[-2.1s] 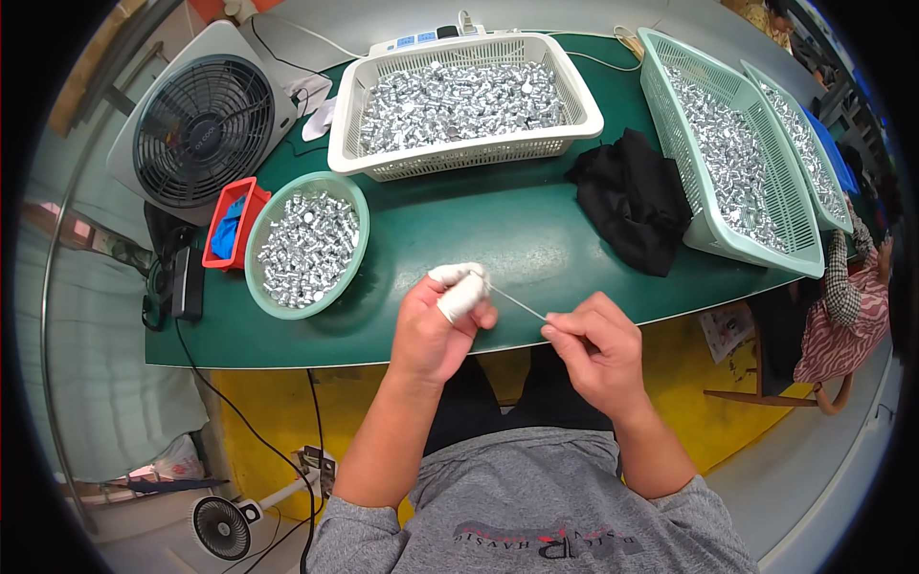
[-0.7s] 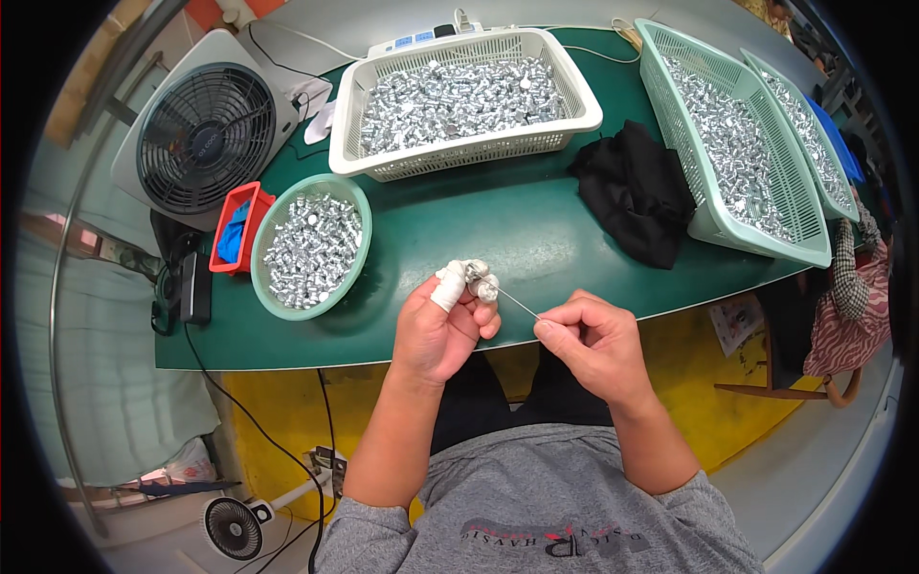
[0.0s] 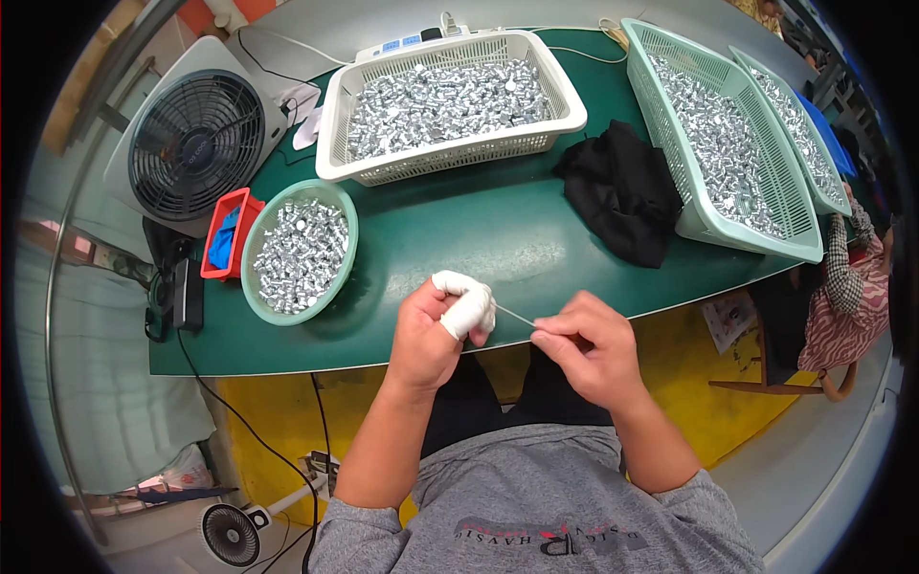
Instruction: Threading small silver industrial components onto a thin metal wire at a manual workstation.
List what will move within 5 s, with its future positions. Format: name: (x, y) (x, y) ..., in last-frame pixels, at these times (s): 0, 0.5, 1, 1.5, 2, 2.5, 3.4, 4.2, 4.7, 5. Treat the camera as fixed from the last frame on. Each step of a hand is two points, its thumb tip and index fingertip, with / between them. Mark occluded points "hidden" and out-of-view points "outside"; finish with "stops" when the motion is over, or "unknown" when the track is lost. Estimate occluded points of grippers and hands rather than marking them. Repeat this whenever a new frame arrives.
thin metal needle file: (517, 317) (509, 303) (496, 313) (512, 319) (513, 323) (544, 292) (556, 226) (556, 230) (556, 230) (550, 235)
small silver metal part: (449, 276) (442, 271) (444, 279) (471, 298) (471, 301) (429, 278) (432, 276) (442, 277) (449, 281) hidden
left hand: (474, 300)/(481, 292) (423, 276)/(440, 257) (426, 284)/(441, 263) (462, 304)/(467, 283) (466, 308)/(467, 290) (433, 289)/(432, 270) (423, 287)/(426, 260) (448, 301)/(434, 265) (452, 301)/(437, 272) (450, 186)/(434, 157)
right hand: (538, 343)/(539, 337) (543, 335)/(539, 319) (530, 341)/(527, 329) (548, 344)/(544, 339) (544, 346)/(538, 344) (565, 316)/(561, 312) (584, 262)/(581, 256) (583, 265)/(583, 262) stops

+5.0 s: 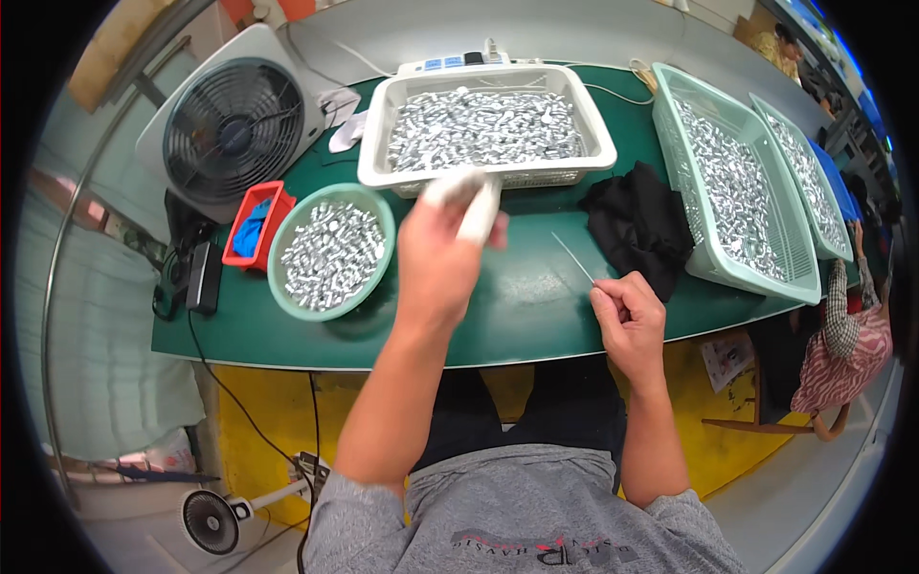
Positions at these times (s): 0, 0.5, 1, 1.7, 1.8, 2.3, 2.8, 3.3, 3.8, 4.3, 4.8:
thin metal needle file: (576, 261) (585, 255) (586, 257) (584, 257) (585, 258) (564, 304) (535, 310) (534, 311) (548, 323) (547, 326) (560, 316)
small silver metal part: hidden hidden hidden (297, 274) (334, 282) (490, 275) (493, 275) (497, 277) (514, 302) (529, 304) (482, 276)
left hand: (495, 204)/(481, 174) (310, 267)/(296, 241) (297, 281)/(281, 274) (320, 281)/(306, 271) (364, 285)/(351, 274) (470, 270)/(486, 266) (476, 278)/(487, 272) (481, 281)/(491, 277) (499, 303)/(506, 294) (519, 308)/(520, 307) (473, 282)/(478, 270)
right hand: (600, 297)/(600, 292) (610, 289)/(608, 288) (609, 290)/(609, 286) (608, 293)/(607, 287) (606, 293)/(606, 287) (580, 331)/(579, 320) (557, 345)/(556, 335) (559, 345)/(555, 335) (575, 348)/(572, 340) (564, 354)/(564, 343) (580, 345)/(579, 337)

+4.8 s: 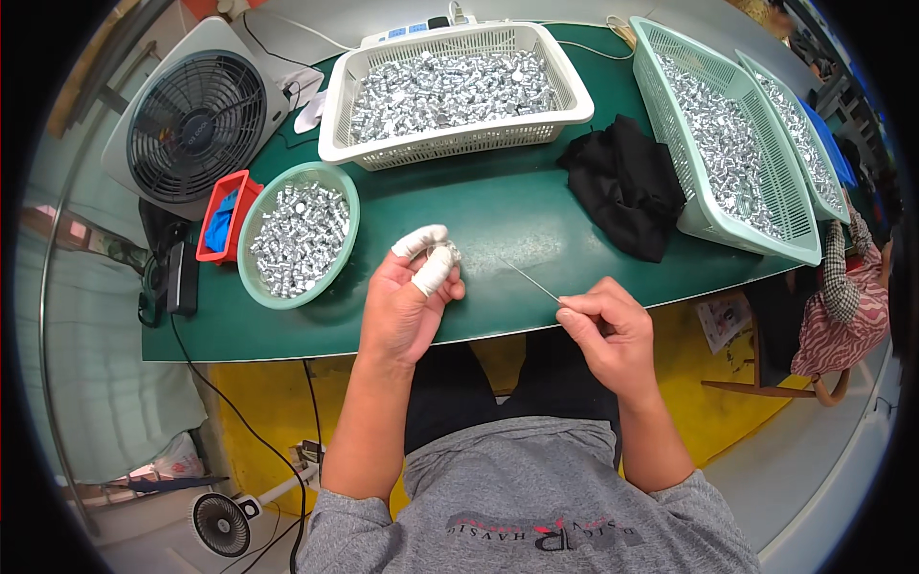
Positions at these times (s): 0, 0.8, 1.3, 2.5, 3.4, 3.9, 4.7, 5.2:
thin metal needle file: (538, 286) (507, 293) hidden (521, 307) (505, 301) (493, 299) (513, 300) (518, 295)
small silver metal part: (451, 250) (457, 265) (467, 269) (499, 286) (436, 261) (442, 269) (469, 286) (463, 277)
left hand: (442, 257)/(446, 244) (439, 264)/(458, 250) (449, 268)/(467, 258) (484, 290)/(486, 288) (422, 269)/(441, 246) (427, 272)/(446, 252) (463, 294)/(467, 274) (458, 287)/(460, 272)
right hand: (562, 315)/(561, 307) (536, 325)/(533, 317) unknown

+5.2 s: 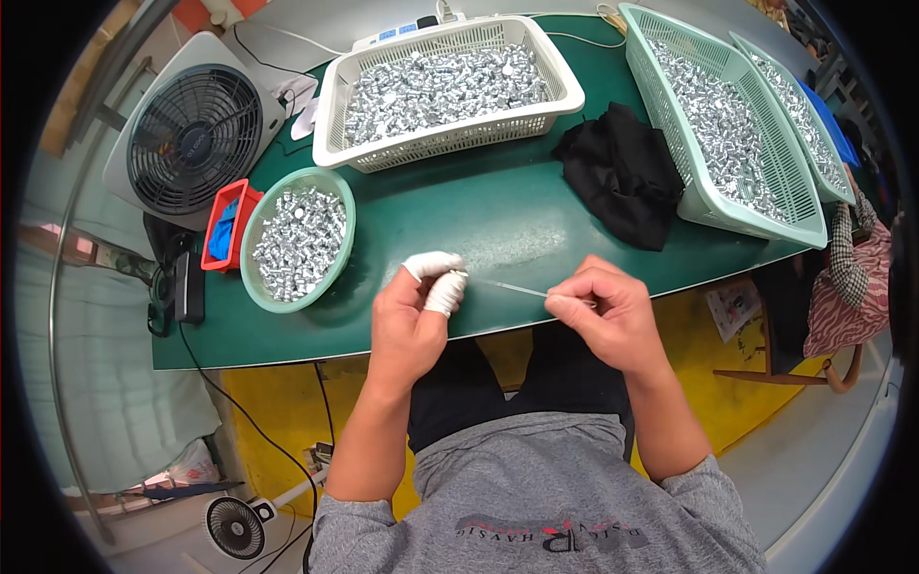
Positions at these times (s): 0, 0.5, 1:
thin metal needle file: (517, 288) (558, 252) (561, 218)
small silver metal part: (461, 273) (421, 237) (402, 241)
left hand: (457, 282)/(458, 267) (438, 250)/(439, 235) (403, 251)/(408, 232)
right hand: (557, 303)/(559, 302) (581, 271)/(585, 272) (592, 247)/(595, 249)

